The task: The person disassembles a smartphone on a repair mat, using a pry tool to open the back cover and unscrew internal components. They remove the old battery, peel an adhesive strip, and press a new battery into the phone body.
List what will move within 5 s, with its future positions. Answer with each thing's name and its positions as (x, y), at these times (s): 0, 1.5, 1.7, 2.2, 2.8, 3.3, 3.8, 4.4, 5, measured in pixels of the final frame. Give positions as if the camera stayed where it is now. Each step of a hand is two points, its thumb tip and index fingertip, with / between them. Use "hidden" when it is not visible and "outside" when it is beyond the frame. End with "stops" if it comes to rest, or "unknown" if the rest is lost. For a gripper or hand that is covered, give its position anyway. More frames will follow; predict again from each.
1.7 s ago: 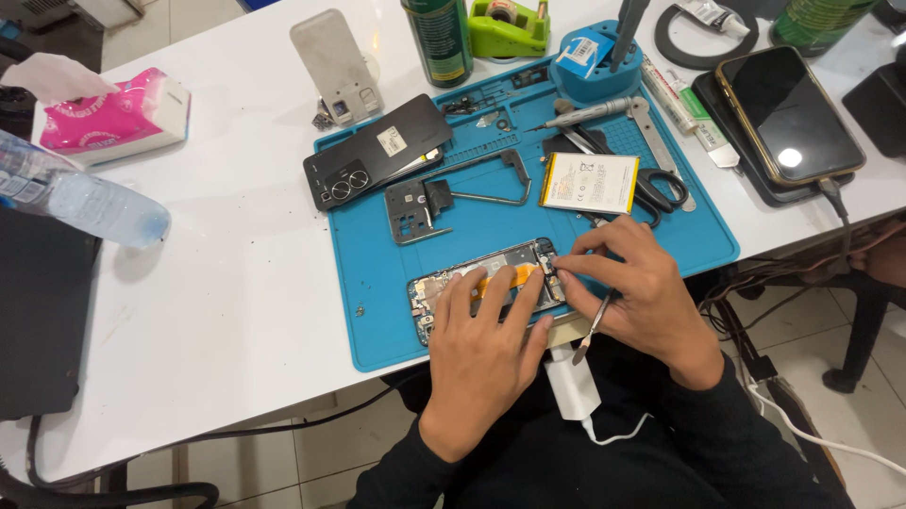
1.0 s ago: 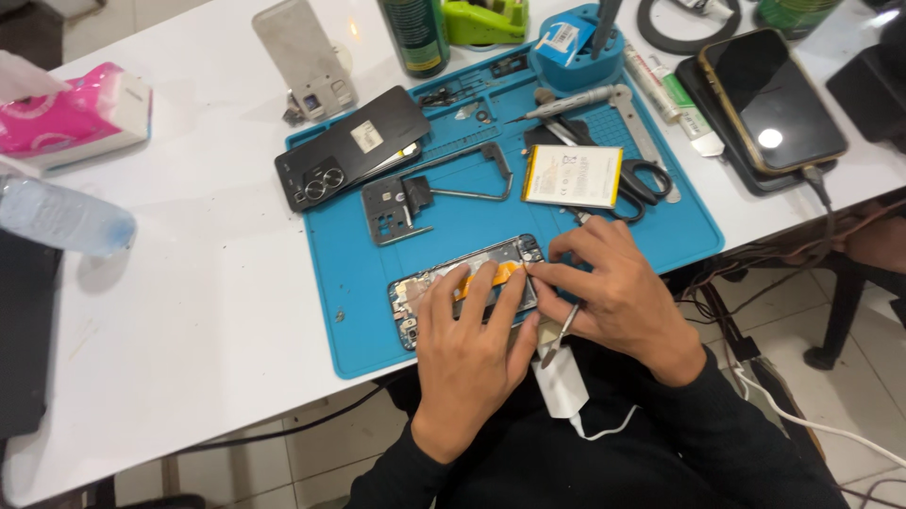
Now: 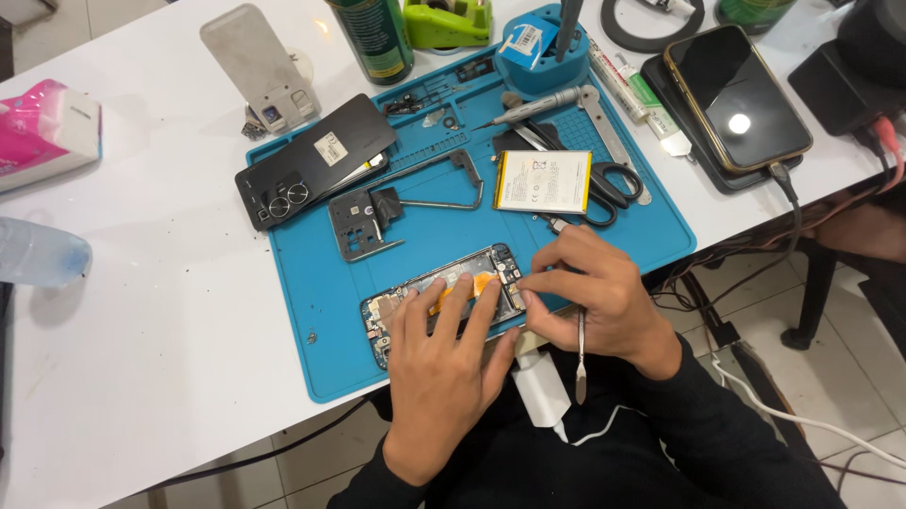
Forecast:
thin metal pry tool: (582, 332) (558, 344) (561, 343) (566, 336) (570, 352) (577, 351) (578, 355) (578, 360) (584, 336)
left hand: (512, 333)/(491, 282) (482, 339)/(470, 292) (483, 334)/(471, 287) (490, 334)/(476, 283) (487, 343)/(469, 296) (486, 344)/(468, 297) (482, 350)/(468, 300) (481, 355)/(465, 303) (489, 336)/(476, 287)
right hand: (526, 294)/(526, 284) (503, 305)/(506, 296) (504, 307)/(506, 297) (509, 298)/(513, 291) (511, 312)/(511, 301) (518, 309)/(514, 296) (515, 314)/(512, 300) (514, 320)/(511, 305) (519, 297)/(518, 289)

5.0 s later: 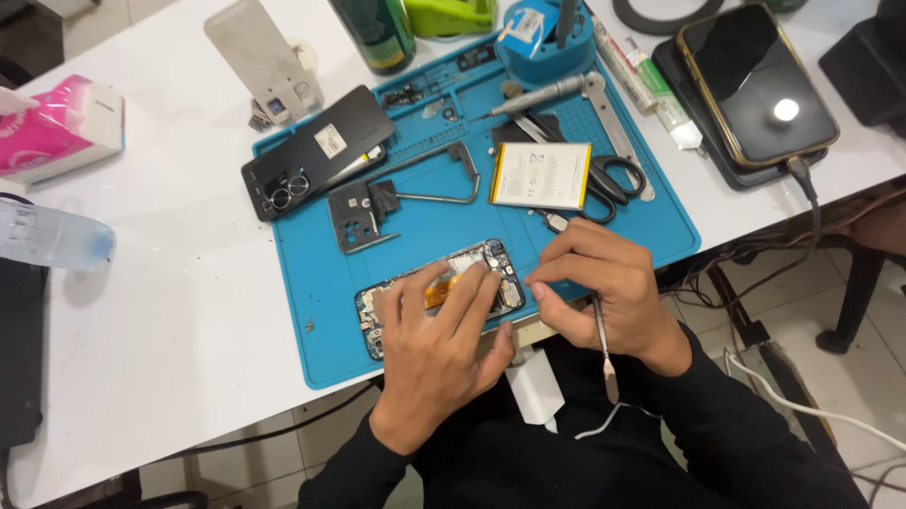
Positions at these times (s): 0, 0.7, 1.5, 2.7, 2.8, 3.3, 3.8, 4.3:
thin metal pry tool: (602, 328) (629, 295) (636, 285) (597, 286) (593, 286) (590, 287) (580, 285) (572, 293)
left hand: (504, 324)/(492, 275) (527, 309)/(507, 265) (532, 299)/(514, 261) (453, 304)/(410, 279) (451, 309)/(413, 287) (463, 314)/(432, 287) (455, 308)/(426, 286) (450, 311)/(419, 289)
right hand: (536, 286)/(535, 277) (563, 260)/(560, 257) (571, 247)/(564, 243) (542, 261)/(531, 241) (538, 260)/(531, 241) (539, 260)/(538, 244) (527, 261)/(523, 242) (519, 273)/(518, 253)

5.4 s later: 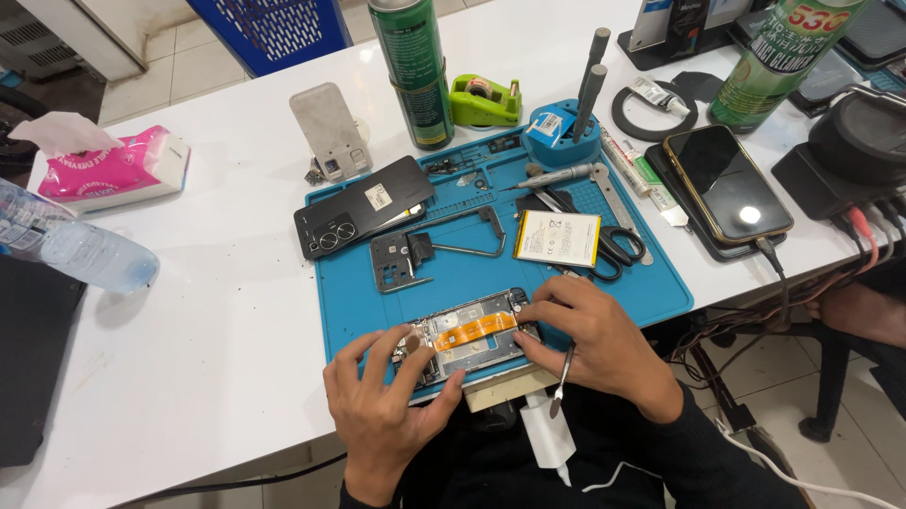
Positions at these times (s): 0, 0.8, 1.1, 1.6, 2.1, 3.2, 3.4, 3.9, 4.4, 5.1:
white phone battery with yellow edges: (558, 238) (558, 238) (569, 239) (521, 316) (500, 330) (486, 334) (484, 336) stops
thin metal pry tool: (566, 366) (602, 324) (618, 273) (617, 330) (587, 338) (572, 347) (571, 346) (571, 355) (572, 352) (570, 347)
left hand: (457, 371)/(427, 354) (464, 368)/(433, 351) (485, 377)/(456, 344) (495, 375)/(433, 316) (498, 379)/(436, 319) (471, 370)/(426, 332) (468, 375)/(425, 336) (466, 379)/(425, 344) (468, 384)/(425, 344) (452, 371)/(422, 337)
right hand: (521, 341)/(522, 319) (558, 298)/(557, 257) (576, 269)/(595, 219) (554, 349)/(547, 293) (534, 364)/(522, 316) (521, 360)/(516, 323) (521, 363)/(515, 329) stops

